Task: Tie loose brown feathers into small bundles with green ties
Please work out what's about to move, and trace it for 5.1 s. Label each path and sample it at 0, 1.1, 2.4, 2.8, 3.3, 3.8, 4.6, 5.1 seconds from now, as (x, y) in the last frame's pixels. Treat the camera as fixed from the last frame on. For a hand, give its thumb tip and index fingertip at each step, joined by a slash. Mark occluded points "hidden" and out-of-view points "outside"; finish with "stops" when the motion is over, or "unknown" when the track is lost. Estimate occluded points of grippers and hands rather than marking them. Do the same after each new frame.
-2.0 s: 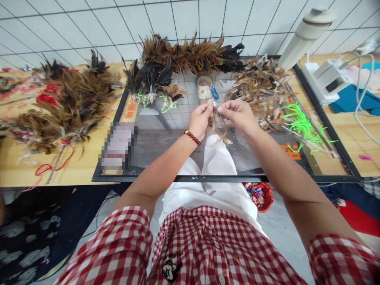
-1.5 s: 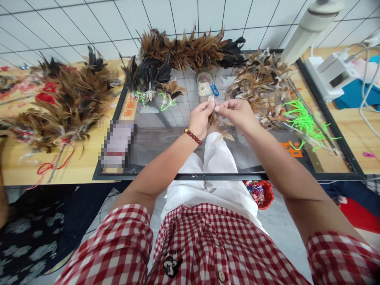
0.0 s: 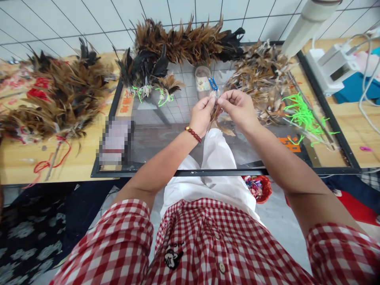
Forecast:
small bundle of brown feathers: (214, 108) (217, 108) (222, 110) (205, 105) (207, 109) (215, 108) (220, 108) (218, 111)
loose brown feather: hidden hidden (227, 118) (227, 118) (226, 106) (219, 107) hidden hidden
left hand: (216, 91)/(217, 100) (224, 93)/(219, 105) (231, 102)/(223, 110) (208, 85)/(210, 96) (211, 89)/(210, 101) (218, 93)/(219, 101) (224, 95)/(223, 103) (228, 96)/(224, 106)
right hand: (211, 96)/(219, 104) (214, 96)/(222, 101) (218, 97)/(224, 100) (224, 114)/(226, 113) (222, 109)/(227, 111) (213, 104)/(222, 109) (216, 106)/(223, 103) (218, 110)/(221, 98)

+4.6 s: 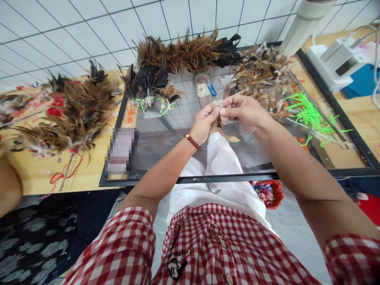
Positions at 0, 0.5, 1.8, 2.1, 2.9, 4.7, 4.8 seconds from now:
left hand: (222, 100)/(222, 107) (225, 101)/(222, 111) (229, 105)/(222, 117) (223, 101)/(218, 111) (230, 104)/(225, 114) unknown
right hand: (214, 111)/(222, 108) (216, 116)/(219, 104) (221, 103)/(221, 102) (222, 112)/(212, 95) (220, 105)/(221, 109) (218, 113)/(211, 100) (221, 110)/(212, 101)

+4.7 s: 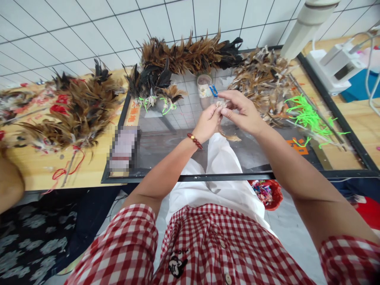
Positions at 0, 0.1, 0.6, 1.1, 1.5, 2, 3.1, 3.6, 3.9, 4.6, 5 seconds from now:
small bundle of brown feathers: (220, 111) (219, 110) (222, 114) (221, 111) (219, 107) (215, 107) (221, 116) (222, 119) (210, 114) (216, 114) (214, 113)
loose tan feather: (233, 138) (233, 138) (233, 138) (233, 138) (233, 138) (233, 138) (233, 138) (233, 138) (233, 138) (219, 110) hidden
right hand: (221, 113)/(214, 101) (223, 110)/(214, 101) (225, 110)/(217, 108) (227, 104)/(217, 101) (225, 106)/(216, 91) (240, 90)/(240, 97) (225, 108)/(220, 108) (223, 103)/(224, 108) (233, 134)/(235, 129) (223, 107)/(219, 112) (224, 104)/(217, 93)

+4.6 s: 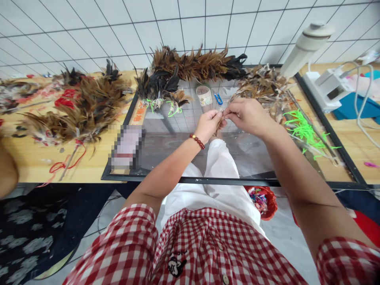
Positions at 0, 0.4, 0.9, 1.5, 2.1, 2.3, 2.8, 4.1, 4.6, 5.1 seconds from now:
small bundle of brown feathers: (220, 120) (219, 120) (219, 118) (222, 122) (222, 119) (221, 119) (225, 126) (203, 115) (216, 119) (203, 111)
left hand: (224, 113)/(224, 119) (224, 111)/(224, 117) (222, 109)/(222, 117) (230, 108)/(226, 118) (227, 107)/(225, 117) (227, 109)/(224, 117) (236, 112)/(229, 126) (211, 104)/(206, 113) (226, 114)/(217, 123) (212, 107)/(210, 111)
right hand: (228, 114)/(223, 118) (228, 112)/(222, 102) (223, 112)/(220, 108) (224, 107)/(226, 111) (227, 113)/(218, 101) (227, 114)/(216, 104) (227, 114)/(226, 117) (209, 85)/(215, 94) (205, 102)/(207, 94) (208, 114)/(210, 111)

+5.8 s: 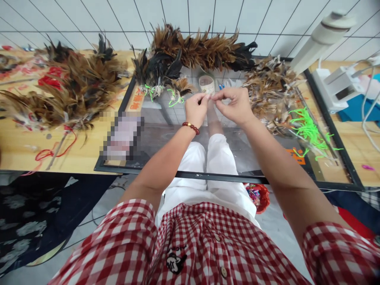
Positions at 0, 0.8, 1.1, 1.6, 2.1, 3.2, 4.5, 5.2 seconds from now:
small bundle of brown feathers: (207, 100) (208, 107) (207, 108) (212, 114) (220, 121) (219, 115) (215, 104) (214, 96)
left hand: (211, 96)/(213, 98) (215, 90)/(213, 97) (214, 86)/(212, 92) (220, 102)/(215, 110) (232, 112)/(222, 121) (225, 110)/(220, 118) (222, 98)/(219, 102) (216, 93)/(218, 93)
right hand: (210, 102)/(212, 101) (211, 103)/(212, 88) (212, 101)/(216, 102) (216, 96)/(222, 97) (220, 97)/(226, 98) (216, 105)/(223, 105) (219, 106)/(225, 103) (210, 89)/(215, 88)

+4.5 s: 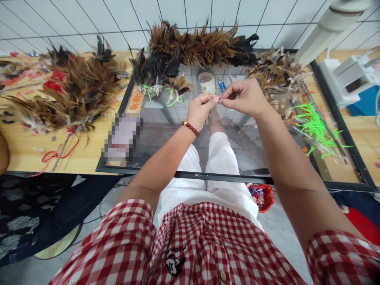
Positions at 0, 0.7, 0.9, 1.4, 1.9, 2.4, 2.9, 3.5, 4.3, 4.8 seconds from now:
small bundle of brown feathers: (214, 102) (212, 94) (213, 97) (213, 97) (215, 97) (213, 99) (210, 94) (212, 95) (215, 99) (212, 100)
left hand: (221, 96)/(217, 100) (214, 91)/(217, 91) (212, 91)/(211, 91) (212, 91)/(210, 93) (213, 89)/(212, 92) (209, 82)/(207, 88) (203, 86)/(198, 95) (207, 89)/(202, 97) (216, 93)/(208, 98) (210, 91)/(205, 97)
right hand: (217, 104)/(224, 101) (208, 87)/(213, 86) (206, 89)/(210, 90) (209, 88)/(211, 87) (212, 85)/(219, 92) (215, 90)/(222, 96) (221, 83)/(225, 87) (217, 84)/(223, 92) (216, 90)/(217, 96) (207, 106)/(209, 99)

